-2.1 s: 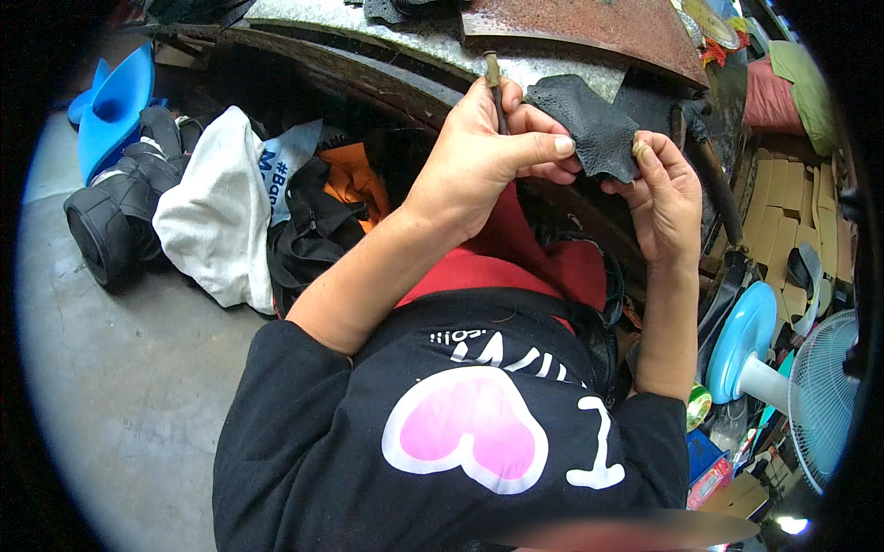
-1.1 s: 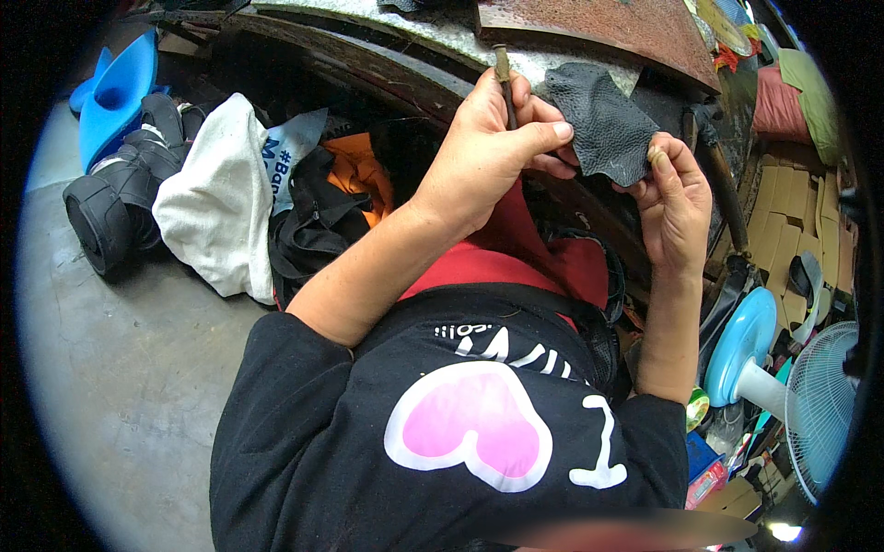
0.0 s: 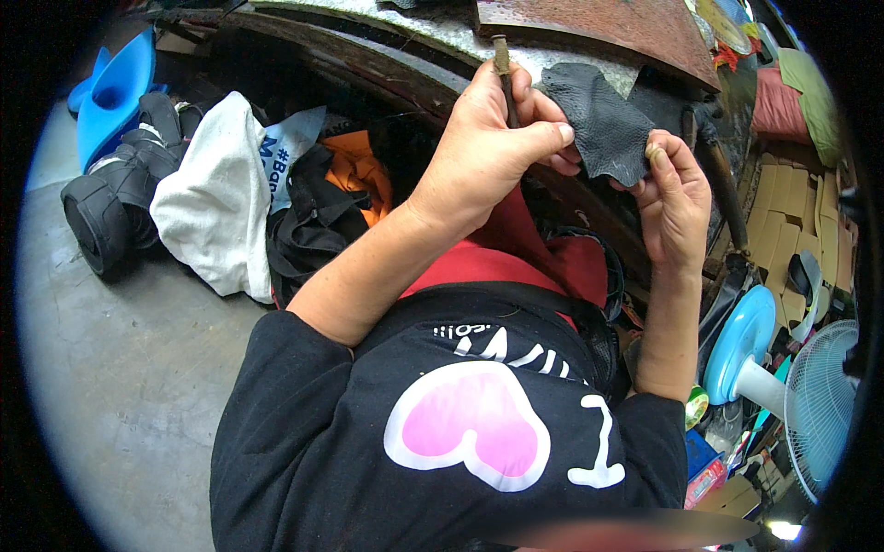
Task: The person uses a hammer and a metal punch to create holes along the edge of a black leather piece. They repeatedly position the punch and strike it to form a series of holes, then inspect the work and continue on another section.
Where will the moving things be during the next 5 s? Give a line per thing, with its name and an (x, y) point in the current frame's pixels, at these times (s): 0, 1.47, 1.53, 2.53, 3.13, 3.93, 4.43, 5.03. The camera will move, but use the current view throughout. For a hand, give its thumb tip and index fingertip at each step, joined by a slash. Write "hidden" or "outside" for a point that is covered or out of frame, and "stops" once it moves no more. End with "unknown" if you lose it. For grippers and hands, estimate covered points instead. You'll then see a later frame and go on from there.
black leather piece: (599, 121) (599, 170) (599, 170) (592, 169) stops
metal hole punch: (506, 80) (559, 73) (556, 72) (510, 75) (508, 71) (499, 71) (496, 74) (491, 75)
left hand: (567, 126)/(530, 93) (581, 143)/(576, 96) (577, 141)/(570, 93) (567, 131)/(535, 85) (562, 121)/(536, 82) (552, 120)/(521, 84) (546, 120)/(519, 91) (545, 120)/(513, 88)
right hand: (662, 151)/(647, 137) (628, 97)/(621, 88) (613, 93)/(605, 86) (612, 94)/(603, 91) stops

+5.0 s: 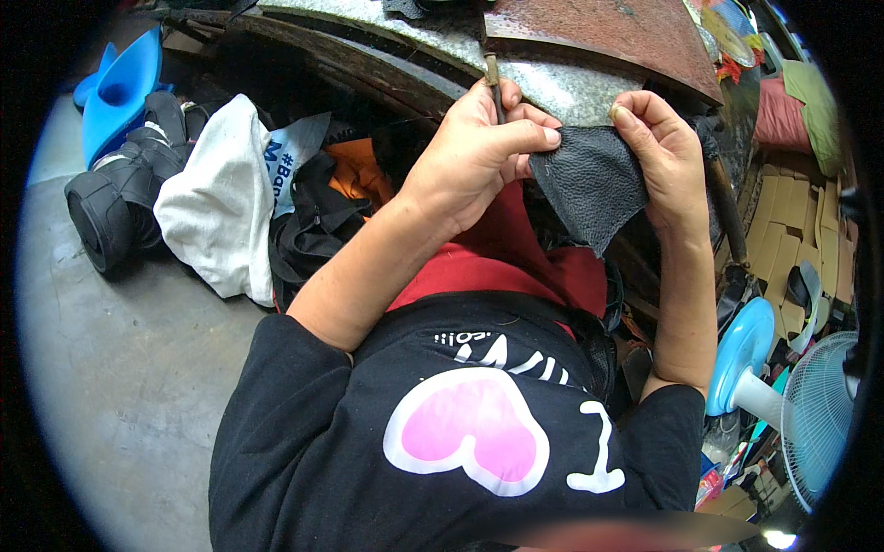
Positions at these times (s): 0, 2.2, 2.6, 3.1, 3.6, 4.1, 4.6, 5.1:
black leather piece: (591, 184) (576, 182) (584, 179) (582, 185) (575, 189) (572, 185) (574, 185) (580, 188)
metal hole punch: (496, 88) (498, 91) (497, 89) (511, 91) (516, 92) (504, 95) stops
left hand: (548, 135)/(517, 102) (547, 130)/(519, 105) (554, 130)/(524, 101) (565, 139)/(533, 102) (571, 137)/(537, 103) (559, 134)/(525, 107) (556, 141)/(523, 109) (555, 153)/(527, 112)
right hand: (616, 111)/(606, 109) (602, 126)/(600, 121) (601, 122)/(603, 119) (600, 123)/(601, 119) (599, 126)/(596, 121) (606, 120)/(603, 116) (610, 118)/(606, 114) (616, 115)/(608, 113)

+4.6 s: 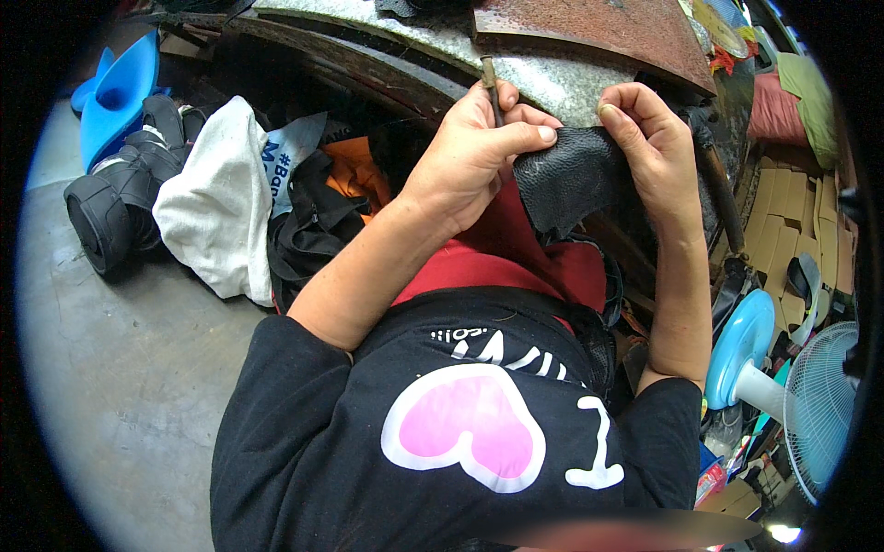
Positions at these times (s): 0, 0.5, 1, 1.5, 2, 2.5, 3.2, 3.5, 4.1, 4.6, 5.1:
black leather piece: (568, 177) (573, 179) (576, 179) (576, 189) (574, 190) (576, 193) (586, 180) (590, 181) (593, 177) stops
metal hole punch: (493, 92) (497, 91) (505, 88) (506, 92) (507, 94) (507, 96) (509, 97) (511, 100) (507, 103) stops
left hand: (548, 133)/(515, 103) (548, 145)/(519, 105) (560, 142)/(527, 101) (553, 139)/(524, 105) (552, 138)/(524, 110) (558, 145)/(524, 113) (560, 147)/(528, 114) (561, 154)/(532, 114) (554, 145)/(529, 115) (562, 163)/(535, 121) (553, 161)/(528, 118)
right hand: (602, 109)/(597, 106) (607, 106)/(600, 105) (602, 110)/(597, 106) (602, 111)/(594, 104) (600, 110)/(592, 105) (598, 112)/(593, 108) (610, 105)/(604, 104) stops

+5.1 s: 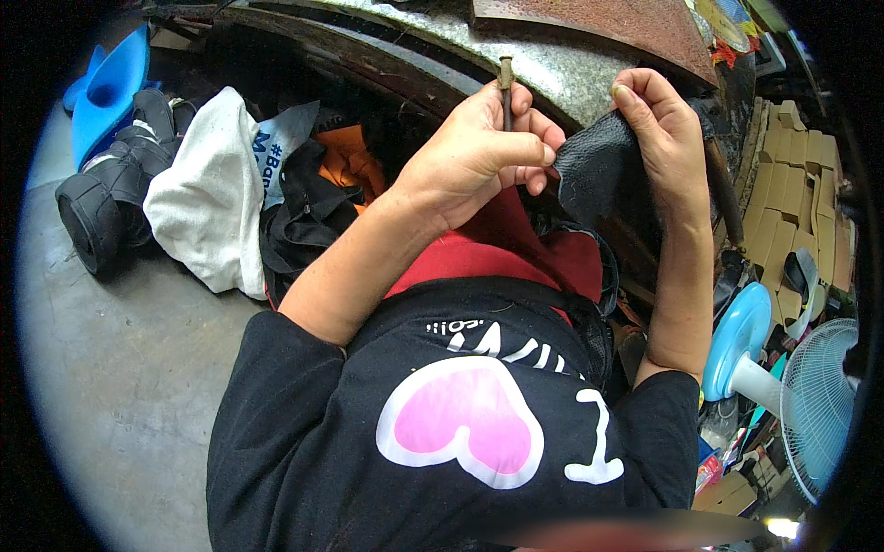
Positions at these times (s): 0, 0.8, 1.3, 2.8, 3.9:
black leather piece: (598, 167) (595, 167) (590, 148) (586, 145) (636, 114)
metal hole punch: (506, 92) (514, 85) (503, 75) (492, 71) (533, 51)
left hand: (553, 149)/(527, 106) (569, 136)/(535, 100) (568, 129)/(527, 87) (556, 104)/(517, 78) (600, 105)/(554, 62)
right hand: (617, 90)/(609, 89) (614, 89)/(605, 90) (644, 88)/(644, 85) (610, 117)/(602, 97) (635, 105)/(634, 74)

